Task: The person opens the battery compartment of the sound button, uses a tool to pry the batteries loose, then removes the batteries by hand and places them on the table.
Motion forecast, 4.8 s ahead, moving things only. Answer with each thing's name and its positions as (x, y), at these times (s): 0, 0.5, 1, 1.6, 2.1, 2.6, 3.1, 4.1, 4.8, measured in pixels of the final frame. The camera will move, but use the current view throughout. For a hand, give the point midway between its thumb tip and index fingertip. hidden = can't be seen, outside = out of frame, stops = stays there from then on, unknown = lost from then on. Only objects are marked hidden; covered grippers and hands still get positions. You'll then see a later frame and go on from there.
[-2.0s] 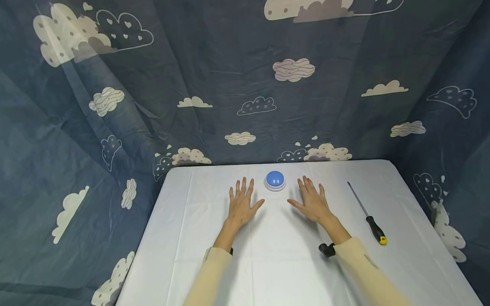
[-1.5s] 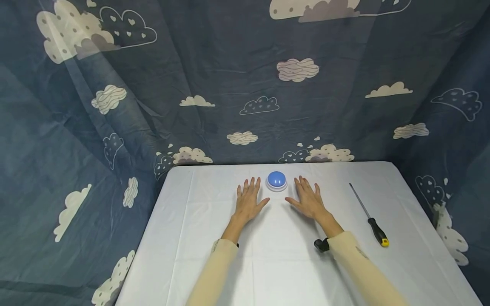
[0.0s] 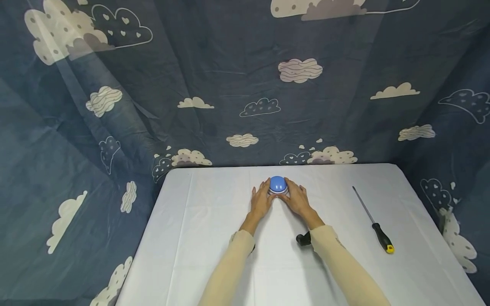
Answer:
blue and white round sound button: (278, 185) (278, 186) (278, 187) (280, 191) (281, 197) (281, 193) (283, 193) (286, 201) (286, 200)
white battery cover: hidden hidden hidden hidden (281, 193) (280, 189) (284, 188) (291, 200) (290, 201)
right hand: (288, 185) (288, 187) (288, 188) (291, 186) (296, 188) (299, 189) (291, 193) (293, 200) (292, 199)

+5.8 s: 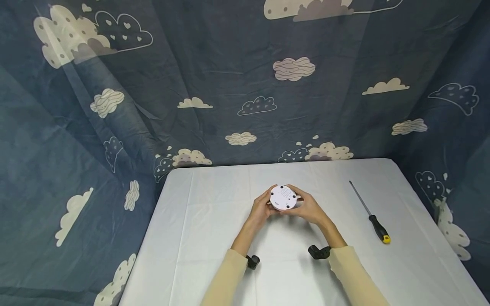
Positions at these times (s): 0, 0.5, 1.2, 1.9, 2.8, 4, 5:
left hand: (279, 188) (279, 190) (288, 203) (288, 199) stops

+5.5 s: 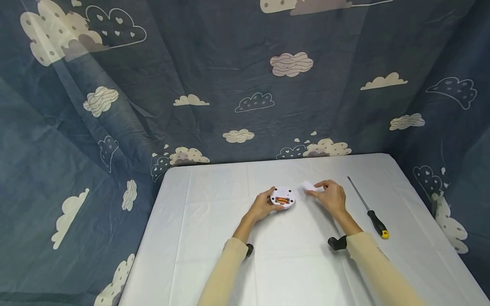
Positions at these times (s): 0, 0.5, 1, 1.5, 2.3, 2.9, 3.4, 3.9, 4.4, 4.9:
white battery cover: (310, 187) (335, 180) (340, 179) (340, 185) stops
black and yellow screwdriver: (369, 210) (369, 210) (369, 210) (369, 210) (362, 218) (368, 212) (325, 202) (309, 204) (285, 197) (291, 191)
right hand: (317, 189) (341, 182) (347, 181) (360, 189) (380, 225) (389, 218) (359, 208) (347, 206) (333, 198) (334, 192)

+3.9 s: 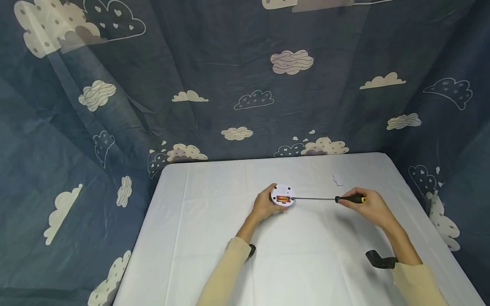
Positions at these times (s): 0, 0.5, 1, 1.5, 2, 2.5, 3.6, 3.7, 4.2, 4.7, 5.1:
black and yellow screwdriver: (333, 199) (319, 193) (319, 186) (337, 191) (338, 193) (334, 192) (316, 196) (317, 197) (331, 195) (335, 200) (334, 202)
right hand: (346, 199) (333, 192) (334, 186) (345, 193) (347, 196) (342, 192) (331, 191) (332, 190) (341, 192) (346, 199) (347, 204)

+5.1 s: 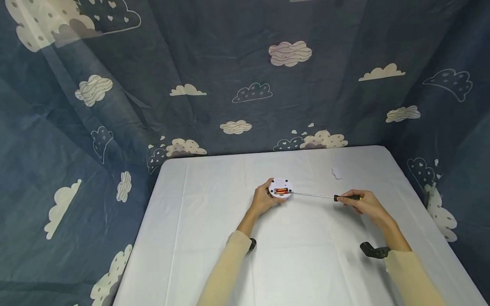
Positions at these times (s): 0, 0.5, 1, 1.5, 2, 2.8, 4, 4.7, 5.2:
black and yellow screwdriver: (332, 197) (331, 200) (331, 202) (333, 203) (344, 199) (369, 192) (359, 199) stops
right hand: (345, 198) (344, 201) (344, 204) (346, 204) (357, 202) (379, 194) (364, 199) (293, 185) (292, 189)

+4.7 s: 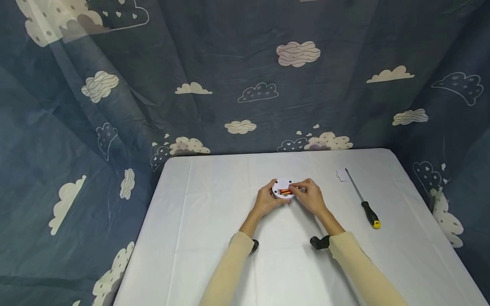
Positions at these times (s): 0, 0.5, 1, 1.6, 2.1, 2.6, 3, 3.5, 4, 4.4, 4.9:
red and orange battery: (285, 190) (286, 190) (287, 189) (309, 175) (348, 166) (372, 168) (376, 172) (373, 175) stops
right hand: (297, 187) (296, 190) (296, 188) (318, 177) (357, 167) (380, 169) (382, 173) (379, 176) (377, 178) (378, 176) (322, 177)

